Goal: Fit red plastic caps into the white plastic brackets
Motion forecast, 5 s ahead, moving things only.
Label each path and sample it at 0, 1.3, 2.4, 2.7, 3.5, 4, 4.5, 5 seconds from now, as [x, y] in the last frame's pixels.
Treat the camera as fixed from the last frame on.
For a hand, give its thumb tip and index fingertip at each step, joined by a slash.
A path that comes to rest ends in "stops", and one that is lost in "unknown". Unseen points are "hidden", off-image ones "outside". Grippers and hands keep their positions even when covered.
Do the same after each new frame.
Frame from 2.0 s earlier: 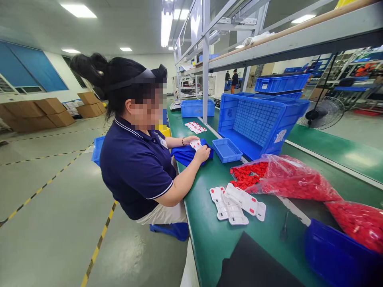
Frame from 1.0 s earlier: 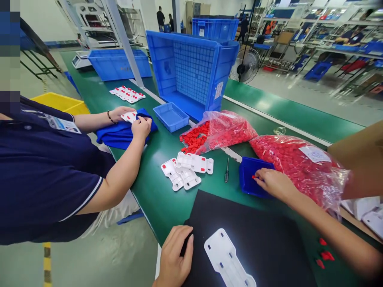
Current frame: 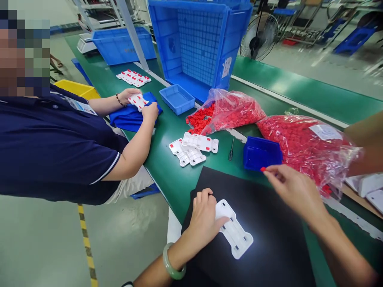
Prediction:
white plastic bracket: [233, 229] [222, 255] [231, 275] [234, 279] [236, 282] outside outside outside
red plastic cap: [263, 169] [223, 236] [217, 249] [215, 247] [211, 242] [230, 225] [256, 267] [257, 272]
left hand: [226, 219]/[218, 209] [225, 245]/[228, 228] [217, 253]/[223, 243] [217, 254]/[225, 252] [220, 242]/[221, 234] [220, 240]/[242, 232] [211, 250]/outside [206, 246]/outside
right hand: [265, 174]/[265, 174] [234, 251]/[224, 244] [224, 249]/[220, 252] [224, 254]/[222, 261] [234, 262]/[229, 252] [258, 279]/[247, 263] [262, 282]/[249, 255] [269, 282]/[249, 251]

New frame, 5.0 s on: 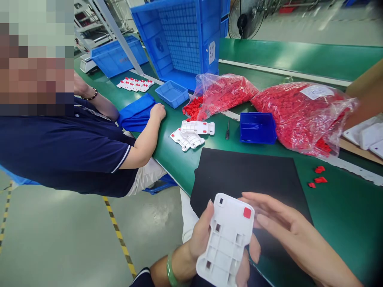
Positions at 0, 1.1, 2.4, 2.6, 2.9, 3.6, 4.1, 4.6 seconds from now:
white plastic bracket: [226, 240] [232, 242] [248, 242] [237, 246] [243, 249] [221, 184] [218, 187] [218, 187]
red plastic cap: [247, 213] [250, 214] [257, 220] [258, 220] [261, 223] [228, 171] stops
black cloth mat: [253, 207] [253, 207] [253, 207] [253, 207] [253, 207] [249, 204] [233, 196] [241, 198]
left hand: [206, 202]/[255, 261] [218, 207]/[265, 226] [254, 259]/[273, 254] [227, 219]/[274, 266] [237, 232]/[270, 260] [235, 187]/[226, 165] [294, 259]/[284, 213] [269, 243]/[269, 214]
right hand: [254, 214]/[241, 200] [278, 202]/[275, 189] [270, 224]/[261, 228] [271, 223]/[255, 219] [266, 222]/[262, 229] [298, 211]/[302, 200] [262, 205]/[259, 204] [292, 191]/[289, 186]

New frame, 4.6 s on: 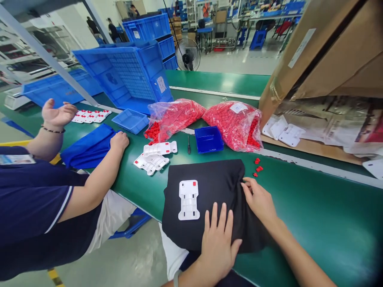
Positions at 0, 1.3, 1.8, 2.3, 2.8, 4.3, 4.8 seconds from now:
red plastic cap: [194, 183] [194, 183] [194, 183] [194, 183] [194, 183] [198, 192] hidden
red plastic cap: [256, 175] [215, 223] [208, 226] [204, 221] [215, 139] [219, 146] [195, 189]
left hand: [239, 240]/[233, 211] [214, 224]/[216, 232] [205, 226]/[209, 231] [199, 222]/[206, 228] [179, 206]/[179, 200] [188, 199]/[184, 197] [188, 198]/[190, 193]
right hand: [243, 185]/[242, 182] [223, 230]/[214, 228] [213, 233]/[206, 229] [207, 224]/[202, 224] [211, 139]/[213, 139] [216, 146]/[219, 146] [195, 192]/[196, 190]

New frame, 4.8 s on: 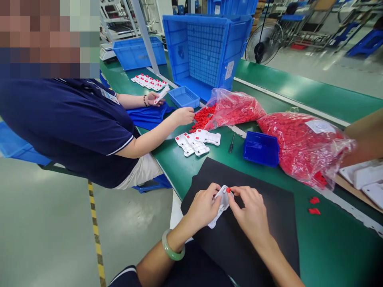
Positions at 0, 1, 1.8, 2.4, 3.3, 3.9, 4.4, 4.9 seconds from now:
white plastic bracket: [220, 206] [228, 199] [234, 209] [234, 207] [240, 206] stops
red plastic cap: [228, 191] [230, 194] [239, 202] [237, 204] [239, 206] stops
left hand: [219, 196]/[223, 192] [224, 200]/[229, 201] [228, 206]/[238, 202] [231, 205]/[238, 204] [238, 209]/[237, 207] [239, 211]/[238, 206] [241, 210]/[239, 206] [242, 209]/[237, 210]
right hand: [231, 195]/[231, 193] [230, 198]/[231, 198] [242, 206]/[242, 206] [242, 209]/[237, 206] [246, 212]/[240, 211] [249, 212]/[239, 208] [252, 212]/[241, 208] [248, 209]/[246, 205]

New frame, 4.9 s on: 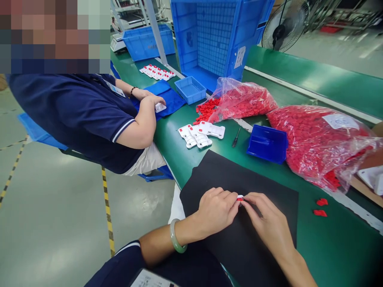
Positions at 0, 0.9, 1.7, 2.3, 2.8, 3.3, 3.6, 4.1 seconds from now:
white plastic bracket: [240, 199] [232, 201] [231, 201] [243, 199] [234, 195] [226, 194] [228, 195] [229, 199]
red plastic cap: hidden [236, 208] [235, 208] [257, 184] [235, 179] [232, 181] [236, 181] [238, 185]
red plastic cap: [239, 199] [236, 197] [234, 195] [236, 177] [221, 181] stops
left hand: [238, 203]/[234, 203] [232, 198]/[233, 196] [230, 197]/[232, 195] [225, 181]/[227, 176] [217, 180]/[220, 174] [219, 177]/[221, 177] [220, 177]/[224, 177] [221, 180]/[226, 180]
right hand: [245, 203]/[243, 199] [239, 198]/[235, 196] [234, 193]/[229, 196] [254, 205]/[248, 189] [245, 198]/[239, 186] [237, 200]/[234, 188] [239, 199]/[236, 187] [239, 204]/[238, 192]

